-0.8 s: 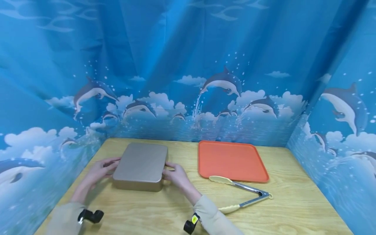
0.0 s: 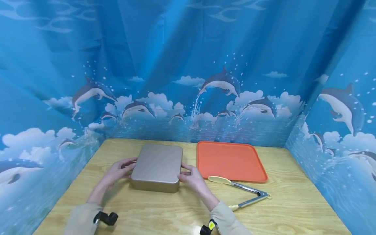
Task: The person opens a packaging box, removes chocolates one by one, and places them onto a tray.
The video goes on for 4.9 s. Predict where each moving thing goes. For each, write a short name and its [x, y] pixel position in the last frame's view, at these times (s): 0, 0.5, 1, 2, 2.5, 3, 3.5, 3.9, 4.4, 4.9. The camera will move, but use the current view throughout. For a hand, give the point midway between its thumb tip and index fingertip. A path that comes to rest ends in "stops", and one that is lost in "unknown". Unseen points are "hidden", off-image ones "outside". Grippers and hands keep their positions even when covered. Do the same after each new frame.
square gold tin box with compartments: [155, 186] [165, 188] [171, 191] stops
square gold tin lid: [157, 163] [167, 165] [173, 168] [173, 171] [173, 171] [173, 168] [175, 164] [176, 161] [177, 157] [178, 153]
left hand: [136, 162] [145, 164] [151, 166] [151, 169] [151, 169] [150, 166] [151, 161] [150, 156] [152, 154] [151, 148]
right hand: [179, 170] [189, 172] [195, 175] [197, 174] [196, 172] [196, 170] [200, 166] [200, 165] [202, 161] [203, 153]

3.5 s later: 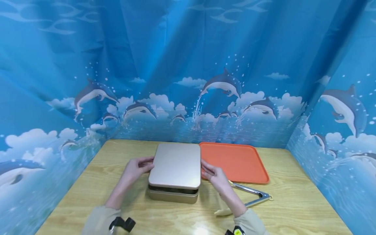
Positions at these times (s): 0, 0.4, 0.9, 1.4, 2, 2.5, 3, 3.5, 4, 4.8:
square gold tin lid: [176, 165] [178, 162] [178, 158] [179, 154] [180, 150] [179, 159] [180, 164] [171, 162] [143, 165] [114, 176]
left hand: [153, 162] [152, 157] [154, 155] [153, 149] [154, 149] [155, 151] [156, 157] [146, 158] [119, 160] [92, 174]
right hand: [201, 167] [202, 166] [203, 162] [204, 154] [205, 150] [203, 154] [204, 160] [194, 160] [166, 163] [135, 178]

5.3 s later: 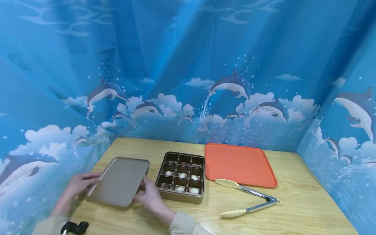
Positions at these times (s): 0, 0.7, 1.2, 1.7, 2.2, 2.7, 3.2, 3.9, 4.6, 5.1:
square gold tin lid: [119, 181] [124, 181] [128, 179] stops
metal tongs with cream tips: [250, 198] [250, 198] [250, 198] [250, 198] [250, 198] [250, 198] [250, 198] [249, 198] [247, 187] [240, 166]
left hand: [98, 177] [105, 174] [107, 174] [109, 176] [120, 159] [148, 151] [162, 160] [166, 163] [168, 166] unknown
right hand: [136, 187] [136, 196] [138, 187] [167, 160] [197, 148] [224, 156] [236, 188] [237, 199] [235, 185] [225, 163]

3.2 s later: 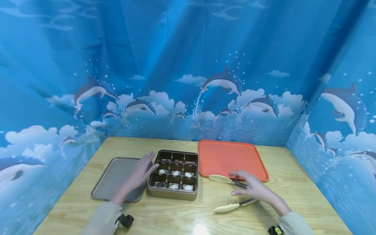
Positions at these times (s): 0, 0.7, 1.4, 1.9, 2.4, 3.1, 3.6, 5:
metal tongs with cream tips: [243, 194] [242, 193] [240, 182] [233, 162] [220, 150] [195, 137] [178, 136] [179, 138]
left hand: [155, 158] [159, 162] [161, 164] unknown
right hand: [229, 184] [230, 194] [228, 181] [218, 160] [204, 151] [180, 141] [168, 147] [170, 148]

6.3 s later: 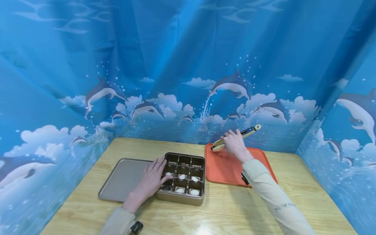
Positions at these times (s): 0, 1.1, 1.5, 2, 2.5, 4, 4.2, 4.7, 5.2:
metal tongs with cream tips: [235, 138] [234, 139] [218, 136] [197, 139] [190, 141] [220, 138] [231, 138] [252, 142] [252, 143]
brown rectangular chocolate: [183, 165] [183, 165] [183, 165] [183, 165] [183, 165] [193, 149] [203, 146] [227, 148] [228, 152]
right hand: [222, 143] [218, 142] [202, 142] [188, 150] [183, 154] [205, 143] [216, 141] [237, 145] [239, 148]

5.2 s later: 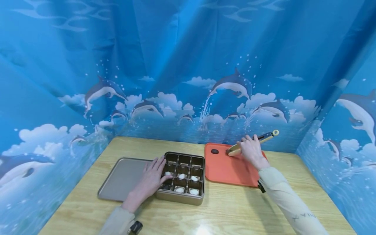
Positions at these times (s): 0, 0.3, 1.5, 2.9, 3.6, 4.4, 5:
metal tongs with cream tips: [251, 143] [252, 145] [236, 140] [204, 144] [204, 144] [211, 143] [233, 141]
brown rounded chocolate: [196, 167] [196, 167] [196, 167] [196, 167] [196, 165] [195, 161] [207, 152]
right hand: [239, 147] [239, 148] [217, 144] [199, 156] [199, 155] [201, 152] [216, 147]

